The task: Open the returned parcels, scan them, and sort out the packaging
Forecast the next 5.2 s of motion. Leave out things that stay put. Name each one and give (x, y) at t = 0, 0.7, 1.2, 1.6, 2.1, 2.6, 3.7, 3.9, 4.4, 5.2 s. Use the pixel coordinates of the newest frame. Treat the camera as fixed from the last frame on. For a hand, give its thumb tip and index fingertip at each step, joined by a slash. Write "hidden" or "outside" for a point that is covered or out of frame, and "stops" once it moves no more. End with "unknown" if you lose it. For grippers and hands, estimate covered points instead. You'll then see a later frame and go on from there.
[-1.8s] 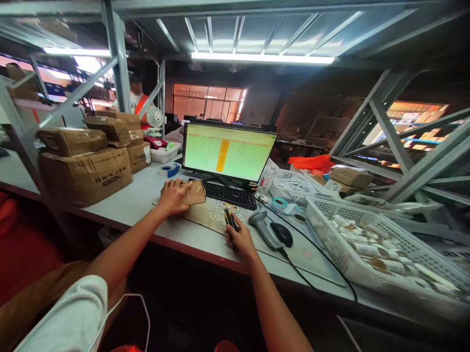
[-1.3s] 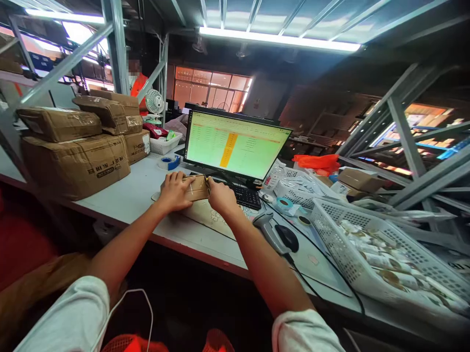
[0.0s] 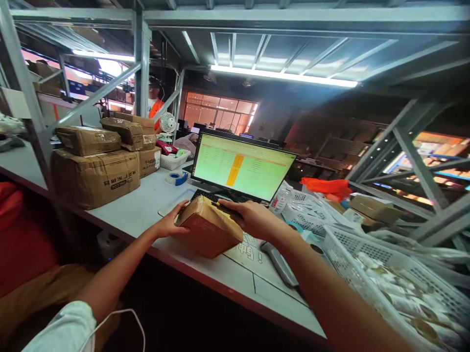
yellow and black utility knife: (223, 206) (199, 200) (194, 201) (199, 207) (233, 224) hidden hidden hidden hidden (315, 300)
left hand: (190, 233)/(189, 202) (190, 244)/(193, 222) (189, 244)/(193, 224) (189, 245)/(193, 222) (189, 245)/(192, 220) (189, 244)/(193, 218) (212, 228)/(210, 222) (212, 229)/(210, 222) (214, 229)/(212, 222) (205, 252)/(211, 237)
right hand: (232, 215)/(219, 201) (208, 208)/(204, 207) (198, 210)/(200, 204) (207, 215)/(208, 210) (244, 228)/(246, 230) (273, 262)/(276, 261) (212, 218)/(215, 213) (220, 197)/(222, 205) (216, 204)/(222, 210) (216, 204)/(222, 212)

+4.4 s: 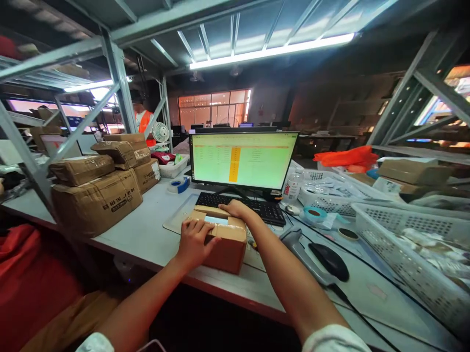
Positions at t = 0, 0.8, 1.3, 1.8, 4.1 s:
small brown cardboard box: (220, 240) (216, 241) (218, 245) (217, 245) (203, 232)
left hand: (217, 236)/(213, 228) (210, 264)/(214, 246) (216, 235)/(223, 219) (217, 236)/(217, 222) (188, 243)/(186, 240)
right hand: (218, 206)/(227, 211) (218, 206)/(227, 213) (219, 205)/(227, 213) (220, 205)/(226, 215) (224, 233)/(223, 213)

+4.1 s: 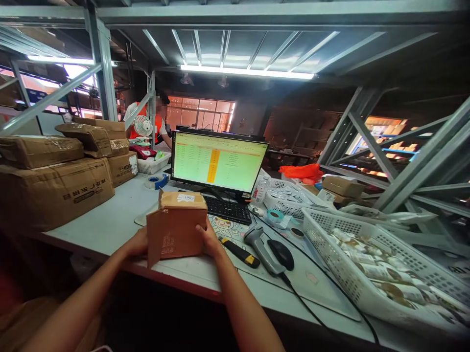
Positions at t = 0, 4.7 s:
left hand: (160, 238)/(159, 236) (147, 223)/(142, 217)
right hand: (197, 228)/(198, 210) (286, 244)/(286, 234)

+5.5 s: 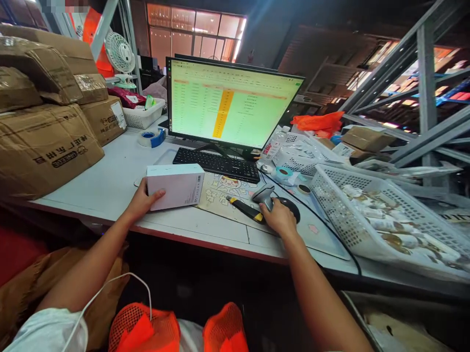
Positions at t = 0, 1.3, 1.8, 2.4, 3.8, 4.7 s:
left hand: (165, 190)/(156, 179) (160, 204)/(154, 191) (159, 203)/(153, 193) (159, 203)/(155, 192) (161, 202)/(156, 192) (158, 197)/(155, 191)
right hand: (262, 205)/(271, 202) (266, 200)/(274, 197) (232, 174)/(235, 170) (289, 193)/(294, 186) (291, 207)/(295, 199) (307, 195)/(312, 190)

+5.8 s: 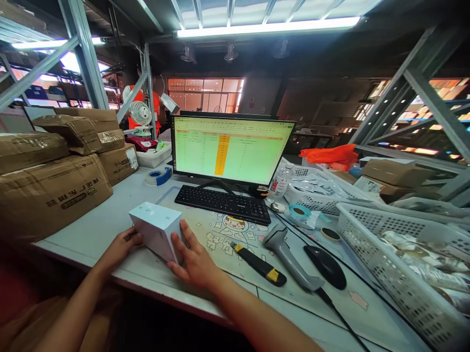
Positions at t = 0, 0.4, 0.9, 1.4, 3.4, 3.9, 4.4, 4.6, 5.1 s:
white product box: (156, 231) (160, 228) (171, 227) outside hidden hidden hidden hidden hidden
grey barcode scanner: (290, 257) (290, 257) (290, 257) (290, 257) (290, 257) (290, 257) (290, 257) (290, 257) (275, 245)
yellow padded envelope: hidden hidden hidden hidden hidden hidden hidden (132, 258) (169, 273)
left hand: (144, 232)/(147, 226) (145, 234)/(143, 236) (146, 241)/(152, 228) outside unknown
right hand: (169, 265)/(172, 234) (183, 249)/(185, 222) (190, 236)/(196, 212) (192, 231)/(200, 215) (180, 246)/(184, 236) (180, 245)/(186, 235) (193, 240)/(196, 232) (233, 236)/(235, 228) (270, 253)/(281, 250)

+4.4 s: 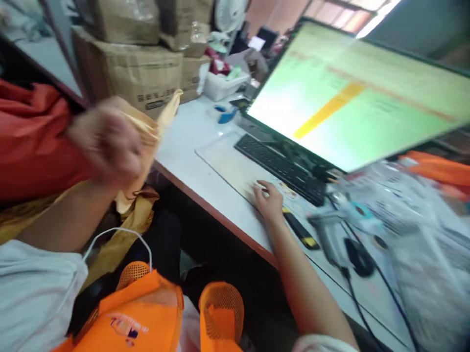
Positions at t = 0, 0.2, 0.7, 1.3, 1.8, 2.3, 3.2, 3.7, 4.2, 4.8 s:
yellow and black utility knife: (300, 230) (300, 230) (300, 230) (300, 230) (300, 230) (300, 230) (297, 219) (410, 195) (378, 176) (300, 206)
grey barcode scanner: (332, 240) (332, 240) (338, 229) (326, 237) (347, 231) (360, 243) (399, 278) stops
yellow padded envelope: hidden (222, 178) (230, 202) (247, 206) (245, 209) (243, 209) (261, 197) (308, 165) (331, 182) (284, 170)
right hand: (258, 188)/(257, 183) (304, 202)/(303, 197) (324, 230)/(334, 233) (307, 252)/(304, 248) (326, 232)/(336, 238) (308, 194)/(313, 184) (292, 222)/(293, 214) (396, 197)/(377, 172) (365, 177)/(349, 151) (301, 211)/(302, 203)

